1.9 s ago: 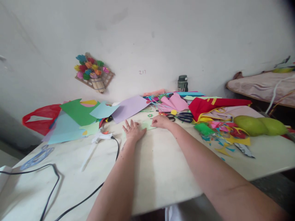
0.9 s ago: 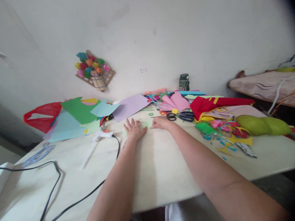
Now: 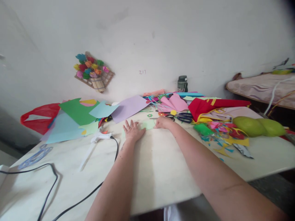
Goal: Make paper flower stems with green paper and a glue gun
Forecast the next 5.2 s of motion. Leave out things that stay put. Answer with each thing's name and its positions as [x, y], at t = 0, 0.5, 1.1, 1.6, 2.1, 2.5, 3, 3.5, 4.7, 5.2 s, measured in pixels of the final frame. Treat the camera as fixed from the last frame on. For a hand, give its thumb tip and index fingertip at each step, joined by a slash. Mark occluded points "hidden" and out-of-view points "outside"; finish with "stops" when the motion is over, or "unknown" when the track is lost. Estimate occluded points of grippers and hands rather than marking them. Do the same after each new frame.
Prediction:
left hand: [145, 128]/[138, 123] [145, 128]/[137, 122] [140, 129]/[135, 123] [138, 130]/[137, 130] [138, 131]/[138, 130] [138, 132]/[138, 132] [138, 131]/[136, 131] [137, 131]/[136, 132] stops
right hand: [155, 128]/[158, 127] [155, 123]/[156, 123] [148, 133]/[143, 129] [153, 127]/[148, 126] [145, 128]/[145, 128] [144, 130]/[144, 129] [143, 129]/[144, 129] [142, 129]/[145, 129] [144, 128]/[145, 128] [147, 126]/[146, 126]

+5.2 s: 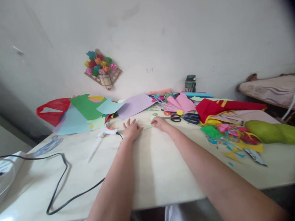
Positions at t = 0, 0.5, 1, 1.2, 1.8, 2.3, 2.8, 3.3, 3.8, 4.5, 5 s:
left hand: [142, 128]/[139, 131] [142, 129]/[139, 131] [142, 128]/[138, 131] [142, 129]/[138, 131] [139, 130]/[135, 132] [137, 130]/[133, 133] [135, 131]/[128, 128] [138, 127]/[133, 120] [136, 130]/[133, 129] [135, 132]/[134, 132] [138, 131]/[136, 132]
right hand: [152, 125]/[151, 124] [145, 128]/[151, 124] [152, 126]/[151, 124] [154, 126]/[151, 124] [156, 125]/[151, 125] [155, 125]/[151, 125] [142, 126]/[151, 120] stops

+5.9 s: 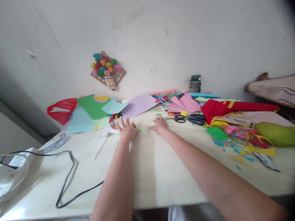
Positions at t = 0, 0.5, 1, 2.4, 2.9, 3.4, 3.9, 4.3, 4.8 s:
light green paper strip: [147, 126] [150, 125] [150, 125] [154, 123] [152, 123] stops
left hand: [138, 131]/[135, 130] [147, 125]/[147, 122] [146, 129]/[146, 125] [150, 128]/[151, 128] [149, 128]/[150, 127] stops
right hand: [148, 127]/[155, 122] [149, 127]/[154, 122] [153, 126]/[155, 122] [161, 127]/[159, 128] [158, 126]/[157, 129] [157, 126]/[156, 127] stops

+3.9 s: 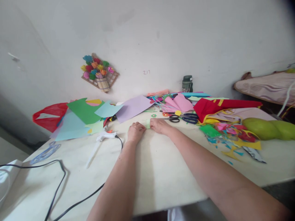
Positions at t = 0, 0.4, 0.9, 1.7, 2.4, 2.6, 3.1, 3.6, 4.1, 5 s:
left hand: [144, 129]/[145, 129] [144, 129]/[145, 130] [144, 129]/[144, 130] [144, 129]/[143, 130] [143, 129]/[141, 130] [143, 128]/[144, 124] [157, 133]/[157, 127] [159, 132]/[151, 128] [157, 132]/[148, 129] [137, 131]/[139, 128]
right hand: [152, 127]/[151, 128] [152, 127]/[151, 128] [151, 127]/[152, 127] [155, 126]/[158, 126] [155, 127]/[157, 116] [155, 127]/[157, 115] unknown

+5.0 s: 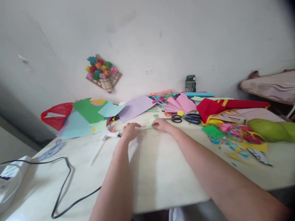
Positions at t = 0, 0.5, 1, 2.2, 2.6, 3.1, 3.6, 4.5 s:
right hand: [155, 127]/[152, 126] [149, 129]/[148, 129] [148, 130]/[147, 129] stops

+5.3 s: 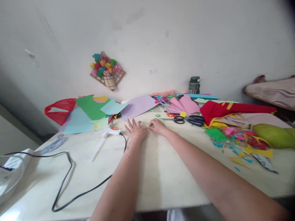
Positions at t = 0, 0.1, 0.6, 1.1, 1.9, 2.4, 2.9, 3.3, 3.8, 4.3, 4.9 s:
left hand: [146, 128]/[141, 123] [145, 128]/[140, 123] [133, 131]/[134, 130] [135, 130]/[133, 132] [135, 134]/[135, 134] [133, 130]/[134, 128] [134, 132]/[134, 132] [134, 131]/[134, 132] [134, 131]/[134, 133] [137, 128]/[133, 121] [135, 130]/[133, 123]
right hand: [149, 128]/[150, 127] [149, 128]/[150, 127] [150, 128]/[149, 127] [150, 127]/[150, 127] [141, 130]/[140, 130] [140, 130]/[139, 131] [139, 131]/[139, 131] [139, 130]/[140, 131] [139, 131]/[140, 130] [138, 132]/[142, 120] [147, 129]/[148, 118]

